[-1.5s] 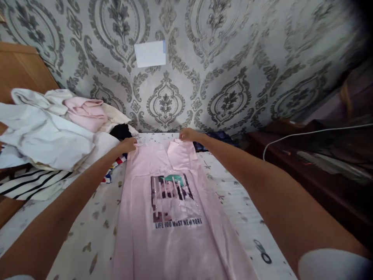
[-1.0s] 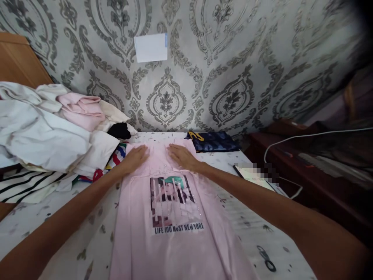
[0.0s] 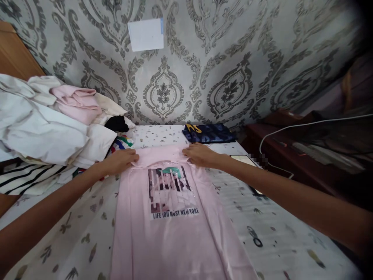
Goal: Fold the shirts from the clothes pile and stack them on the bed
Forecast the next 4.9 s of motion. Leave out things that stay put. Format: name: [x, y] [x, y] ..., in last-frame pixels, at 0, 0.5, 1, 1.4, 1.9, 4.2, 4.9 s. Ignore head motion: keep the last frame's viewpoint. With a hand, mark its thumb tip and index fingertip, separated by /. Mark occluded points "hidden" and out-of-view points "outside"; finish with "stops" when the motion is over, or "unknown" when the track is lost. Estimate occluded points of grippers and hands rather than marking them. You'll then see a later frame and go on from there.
pink printed shirt: [172, 210] [172, 210] [173, 217] [173, 217] [173, 217] [172, 225] [178, 268]
left hand: [131, 159]/[134, 161] [133, 155]/[135, 149] unknown
right hand: [189, 155]/[187, 155] [190, 150]/[181, 143] [190, 149]/[186, 144] [183, 155]/[173, 156] [186, 150]/[182, 143] [193, 150]/[194, 147] [233, 202]/[225, 205]

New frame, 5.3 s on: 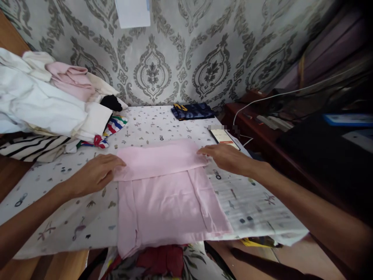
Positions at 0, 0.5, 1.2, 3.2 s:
pink printed shirt: [167, 191] [167, 189] [164, 185] [170, 210]
left hand: [116, 170]/[127, 167] [136, 162]/[135, 147] [124, 159]/[116, 153] [128, 206]/[128, 197]
right hand: [210, 155]/[195, 157] [182, 151]/[177, 142] [192, 144]/[201, 139] [214, 196]/[217, 186]

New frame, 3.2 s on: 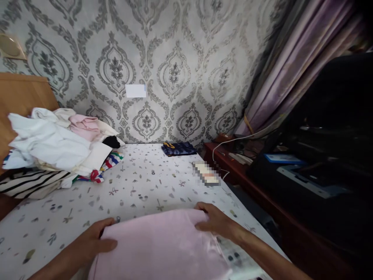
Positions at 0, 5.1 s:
pink printed shirt: [159, 245] [177, 146]
left hand: [119, 241]/[118, 234] [143, 193]/[147, 193]

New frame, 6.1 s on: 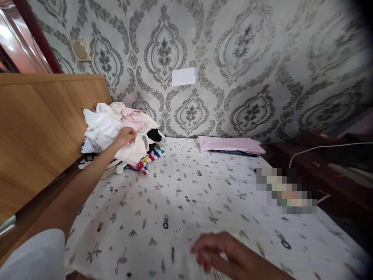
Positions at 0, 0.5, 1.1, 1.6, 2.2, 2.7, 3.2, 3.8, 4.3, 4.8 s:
multicolor striped T-shirt: [149, 158] [155, 154] [142, 149] [170, 167] [190, 152] [209, 195] [212, 198] [204, 215] [200, 204] [201, 206]
cream white garment: [134, 149] [147, 152] stops
left hand: [137, 137]/[138, 139] [155, 158]/[155, 159] [146, 118]/[142, 122] [171, 139]/[166, 137] [147, 106]/[151, 106] [186, 180]/[186, 172] [172, 209]/[175, 206] [178, 159]/[175, 158] [174, 152]/[172, 152] [165, 162]/[163, 161]

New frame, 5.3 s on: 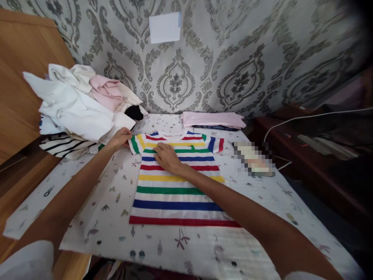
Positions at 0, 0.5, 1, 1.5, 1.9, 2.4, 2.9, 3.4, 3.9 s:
multicolor striped T-shirt: [179, 177] [182, 178] [191, 178] [192, 177] [192, 179] [194, 183] [188, 184] [181, 181] [178, 181]
left hand: [132, 137]/[130, 134] [136, 133]/[134, 132] [172, 126]/[168, 127] [172, 141]/[173, 137] [179, 158]/[177, 145] [206, 165]/[209, 159] [217, 139]/[221, 143] [182, 133]/[189, 134] [169, 143]/[176, 146]
right hand: [154, 155]/[152, 152] [140, 215]/[133, 213] [164, 215]/[158, 215] [162, 213]/[165, 217] [165, 227]/[159, 223] [223, 171]/[222, 176] [236, 214]/[240, 218] [217, 218]/[207, 216] [210, 221]/[202, 219]

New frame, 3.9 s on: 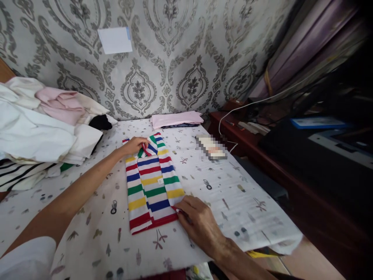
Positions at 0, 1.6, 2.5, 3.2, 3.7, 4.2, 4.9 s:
multicolor striped T-shirt: [152, 181] [153, 180] [155, 187] [156, 186] [153, 189] [159, 216] [160, 211]
left hand: [140, 147]/[147, 149] [128, 138]/[125, 136] [139, 165]/[143, 155] [132, 166]/[130, 161] [127, 179]/[120, 175] [143, 218]/[148, 199] [140, 201]/[142, 189]
right hand: [181, 209]/[174, 211] [152, 136]/[156, 132] [162, 159]/[155, 153] [161, 160]/[159, 150] [173, 169]/[177, 165] [180, 204]/[166, 194] [176, 191]/[174, 176]

